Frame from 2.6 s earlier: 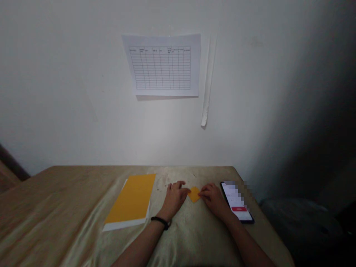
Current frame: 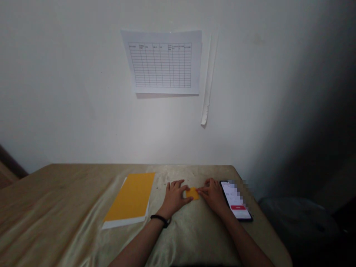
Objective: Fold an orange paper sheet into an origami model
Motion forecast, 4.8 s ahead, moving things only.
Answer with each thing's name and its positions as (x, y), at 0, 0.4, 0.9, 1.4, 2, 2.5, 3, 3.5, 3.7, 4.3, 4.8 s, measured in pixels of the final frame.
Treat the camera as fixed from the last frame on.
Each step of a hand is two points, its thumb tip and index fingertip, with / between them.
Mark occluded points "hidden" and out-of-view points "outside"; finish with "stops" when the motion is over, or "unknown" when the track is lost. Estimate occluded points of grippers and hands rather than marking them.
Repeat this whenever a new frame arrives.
left hand: (192, 200)/(189, 190) (190, 194)/(190, 191) (190, 197)/(190, 198) (190, 198)/(195, 192) stops
right hand: (199, 191)/(198, 190) (200, 195)/(198, 191) (201, 194)/(198, 192) (203, 189)/(201, 189) (201, 189)/(199, 189) (201, 195)/(199, 195) (202, 197)/(200, 197) (202, 189)/(200, 189) (201, 190)/(200, 189) (202, 197)/(199, 196) (202, 199)/(200, 199)

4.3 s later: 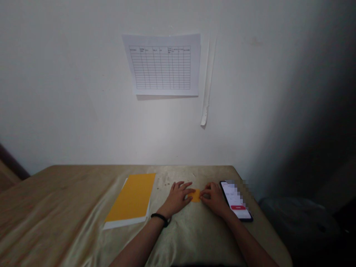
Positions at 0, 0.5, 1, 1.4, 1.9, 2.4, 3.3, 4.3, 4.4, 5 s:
left hand: (191, 199)/(196, 192) (191, 199)/(195, 191) (191, 199)/(195, 190) (192, 199)/(194, 189) (191, 199)/(194, 189) (192, 199)/(193, 190) (191, 198)/(190, 187) (189, 190)/(190, 191) (189, 190)/(189, 191) (190, 197)/(191, 192)
right hand: (202, 197)/(200, 196) (202, 199)/(200, 199) (201, 199)/(199, 199) (197, 195)/(195, 195) (202, 198)/(200, 197) (199, 197)/(197, 197) (206, 197)/(197, 188) (201, 190)/(198, 189) stops

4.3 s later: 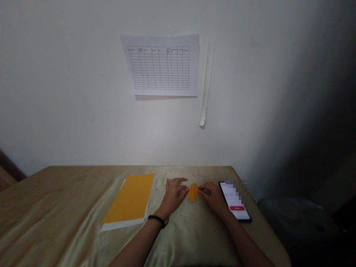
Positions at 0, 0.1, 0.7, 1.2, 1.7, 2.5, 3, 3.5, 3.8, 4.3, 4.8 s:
left hand: (188, 190)/(189, 191) (188, 191)/(188, 191) (189, 197)/(190, 193) (190, 200)/(194, 194) (192, 201)/(194, 193) (191, 201)/(194, 193) (191, 201)/(194, 192) (192, 201)/(194, 192) (191, 201)/(194, 193) (191, 202)/(193, 192) (189, 196)/(189, 190)
right hand: (199, 190)/(197, 190) (199, 191)/(197, 189) (199, 193)/(196, 190) (200, 193)/(197, 193) (200, 198)/(199, 200) (200, 192)/(200, 193) (201, 192)/(200, 192) (200, 198)/(200, 199) (201, 192)/(200, 192) (199, 196)/(197, 193) (199, 199)/(197, 200)

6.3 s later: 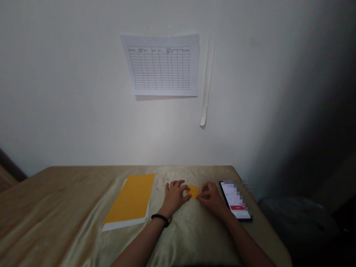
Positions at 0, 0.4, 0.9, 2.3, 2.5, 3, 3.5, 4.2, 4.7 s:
right hand: (199, 197)/(199, 198) (202, 192)/(201, 192) (202, 191)/(199, 185) (201, 192)/(200, 192) (202, 190)/(201, 191) (200, 189)/(199, 189) (201, 190)/(199, 191) (197, 200)/(195, 201) (201, 190)/(199, 190)

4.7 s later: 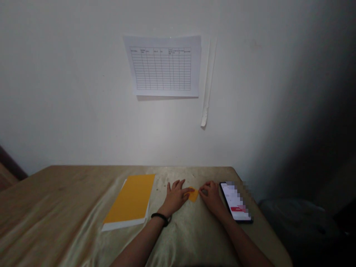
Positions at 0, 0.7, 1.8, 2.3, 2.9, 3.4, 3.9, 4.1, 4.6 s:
left hand: (188, 196)/(192, 190) (188, 195)/(193, 190) (192, 202)/(193, 191) (190, 198)/(194, 195) stops
right hand: (201, 191)/(199, 191) (198, 196)/(197, 197) (200, 197)/(198, 197) (200, 198)/(197, 198) (198, 199)/(195, 198) (199, 192)/(197, 191) (200, 196)/(197, 196) (198, 199)/(195, 198) (200, 192)/(198, 190)

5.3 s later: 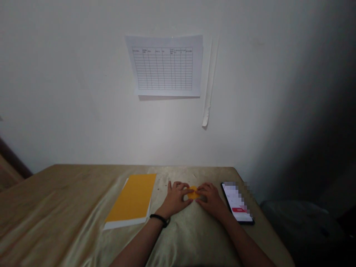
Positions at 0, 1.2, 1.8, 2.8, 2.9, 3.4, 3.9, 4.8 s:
left hand: (193, 201)/(195, 191) (188, 196)/(192, 192) (190, 192)/(191, 190) (187, 186)/(187, 186) (186, 185)/(187, 185) (182, 184)/(183, 184) (184, 188)/(185, 187) (184, 189)/(184, 189)
right hand: (198, 200)/(195, 193) (199, 196)/(195, 193) (198, 191)/(196, 190) (202, 186)/(201, 187) (203, 185)/(202, 186) (208, 184)/(207, 184) (206, 187)/(203, 185) (206, 189)/(204, 189)

